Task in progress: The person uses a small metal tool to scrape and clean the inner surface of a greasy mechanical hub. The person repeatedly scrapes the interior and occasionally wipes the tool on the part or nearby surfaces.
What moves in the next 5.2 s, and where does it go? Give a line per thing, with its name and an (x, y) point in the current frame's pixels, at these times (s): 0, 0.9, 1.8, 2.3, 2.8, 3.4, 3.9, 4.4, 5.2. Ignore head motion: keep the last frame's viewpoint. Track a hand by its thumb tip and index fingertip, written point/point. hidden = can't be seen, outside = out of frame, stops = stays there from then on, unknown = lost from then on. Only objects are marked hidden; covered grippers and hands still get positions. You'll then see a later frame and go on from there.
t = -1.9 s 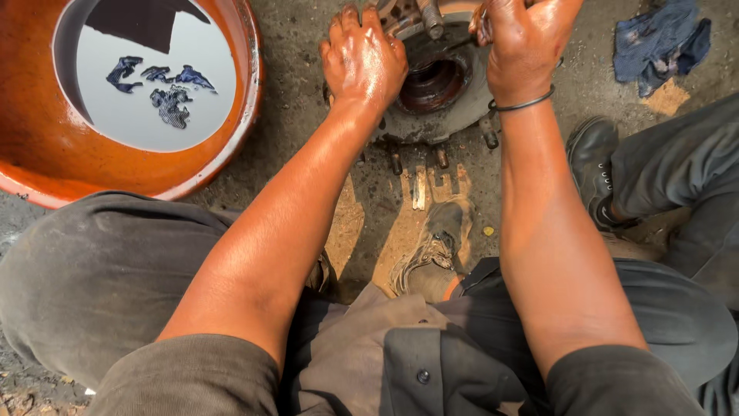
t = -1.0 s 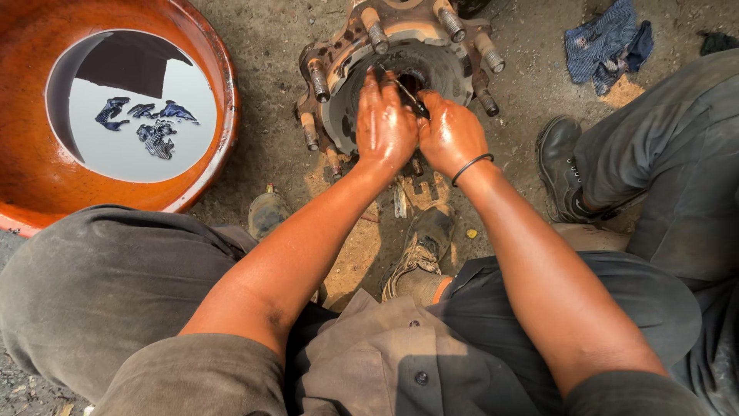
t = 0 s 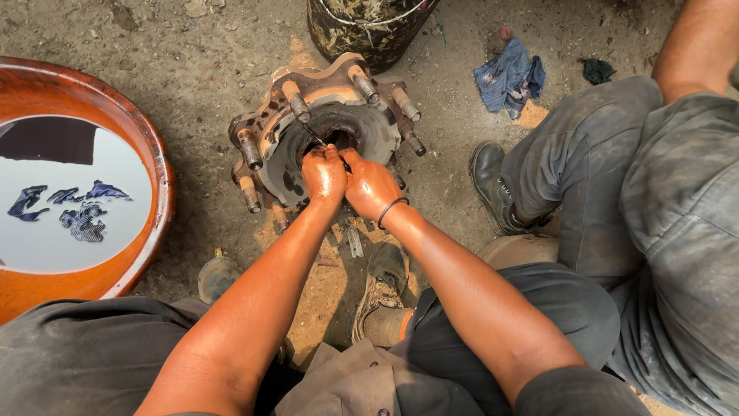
black-handled screwdriver: (326, 148) (332, 152) (378, 155) (371, 152) (347, 137) (355, 142) (361, 145) (351, 141) (348, 143)
left hand: (335, 142)/(335, 151) (336, 145)/(336, 156) (369, 137)/(368, 151) (365, 135)/(369, 145) (353, 131)/(358, 145) (359, 136)/(365, 146) (366, 136)/(370, 148) (355, 138)/(360, 148) (342, 135)/(348, 144)
right hand: (350, 172)/(348, 153) (349, 173)/(349, 155) (378, 164)/(376, 149) (370, 165)/(373, 150) (362, 163)/(362, 145) (361, 165)/(365, 154) (360, 175)/(367, 160) (361, 174)/(364, 161) (346, 172)/(351, 164)

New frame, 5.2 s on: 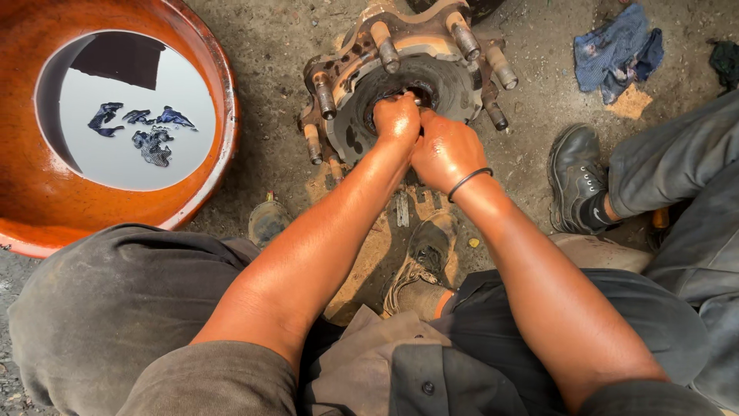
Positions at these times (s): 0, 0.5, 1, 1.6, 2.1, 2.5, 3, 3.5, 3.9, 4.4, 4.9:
black-handled screwdriver: (417, 103) (407, 110) (421, 113) (404, 107) (407, 119) (392, 127) (395, 131) (391, 132) (391, 123) (418, 116) (403, 113)
left hand: (409, 94)/(412, 106) (401, 107)/(406, 113) (412, 92)/(418, 110) (408, 103)/(412, 118) (407, 97)/(412, 117) (396, 104)/(404, 110) (397, 102)/(399, 122) (390, 106)/(394, 123) (389, 100)/(395, 113) (401, 92)/(412, 104) (391, 91)/(407, 96)
right hand: (416, 133)/(421, 125) (409, 147)/(416, 138) (422, 138)/(427, 104) (398, 154)/(412, 123) (400, 147)/(409, 121) (385, 154)/(397, 131) (392, 157)/(402, 129) (387, 163)/(395, 142) (389, 157)/(393, 140) (409, 124)/(410, 107) (391, 123)/(390, 102)

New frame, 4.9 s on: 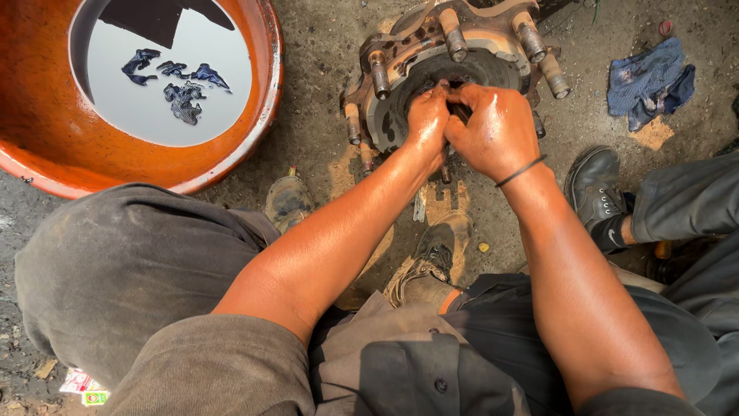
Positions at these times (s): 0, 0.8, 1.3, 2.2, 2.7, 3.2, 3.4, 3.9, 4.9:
black-handled screwdriver: (457, 106) (454, 111) (481, 101) (513, 60) (517, 50) (508, 54) (491, 62) (489, 63) (408, 121)
left hand: (444, 81)/(460, 89) (441, 83)/(452, 94) (455, 97)/(458, 114) (405, 28)/(394, 31) (405, 26)/(397, 25) stops
right hand: (451, 114)/(452, 92) (445, 114)/(451, 100) (477, 108)/(479, 92) (505, 53)/(509, 54) (515, 41)/(524, 36) (506, 43)/(509, 41) (502, 45)/(511, 38) (494, 49)/(501, 52) (391, 133)/(391, 124)

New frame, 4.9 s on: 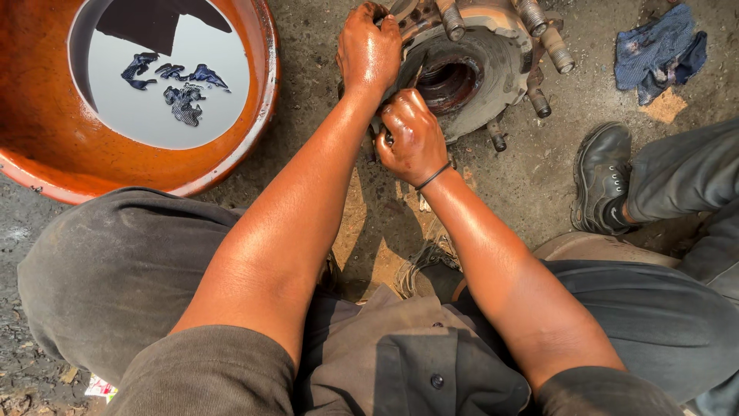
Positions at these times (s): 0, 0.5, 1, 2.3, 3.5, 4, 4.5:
black-handled screwdriver: (398, 116) (397, 122) (408, 110) (419, 108) (409, 89) (403, 94) (416, 88)
left hand: (386, 17)/(383, 14) (386, 20)/(383, 16) (387, 23)/(384, 18) (392, 23)/(387, 21) (598, 184)/(619, 151) (607, 179)/(613, 155) (572, 164)/(568, 151)
right hand: (382, 129)/(382, 119) (383, 111)/(394, 120) (389, 100)/(397, 108) (404, 101)/(413, 109) (389, 83)/(403, 93) (384, 84)/(400, 88) (400, 69)/(415, 77)

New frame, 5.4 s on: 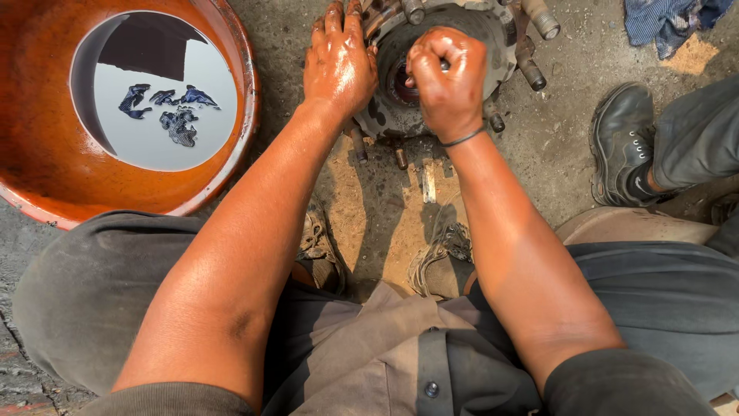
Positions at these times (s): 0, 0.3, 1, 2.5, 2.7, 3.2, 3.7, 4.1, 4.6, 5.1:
black-handled screwdriver: (443, 65) (425, 73) (409, 84) (462, 35) (467, 26) (467, 22) (463, 17) (448, 23) (463, 18) (465, 16)
right hand: (419, 47)/(419, 72) (403, 58)/(415, 77) (388, 69)/(403, 83) (485, 2)/(471, 26) outside/(472, 12) outside outside outside/(447, 4) outside outside/(461, 4)

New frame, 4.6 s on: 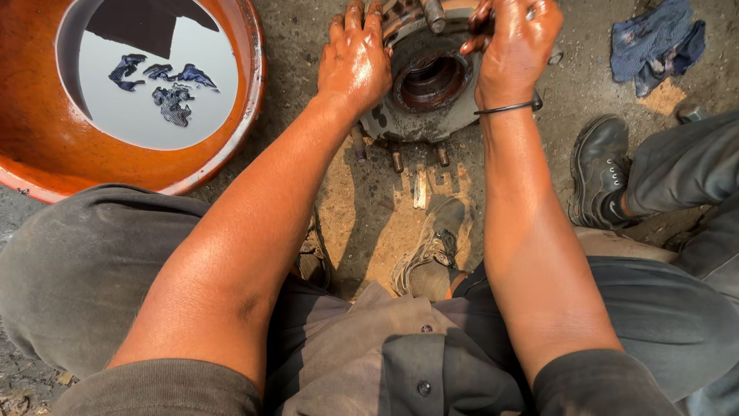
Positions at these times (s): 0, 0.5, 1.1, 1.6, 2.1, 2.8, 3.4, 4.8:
black-handled screwdriver: (485, 29) (487, 27) (475, 29) (480, 28) (490, 37) (481, 78) (496, 77) (514, 93)
right hand: outside/(486, 6) outside/(484, 15) outside/(487, 7) outside/(498, 9) outside/(510, 15) (467, 56)/(466, 54) (487, 57)/(485, 55) (514, 75)/(511, 83)

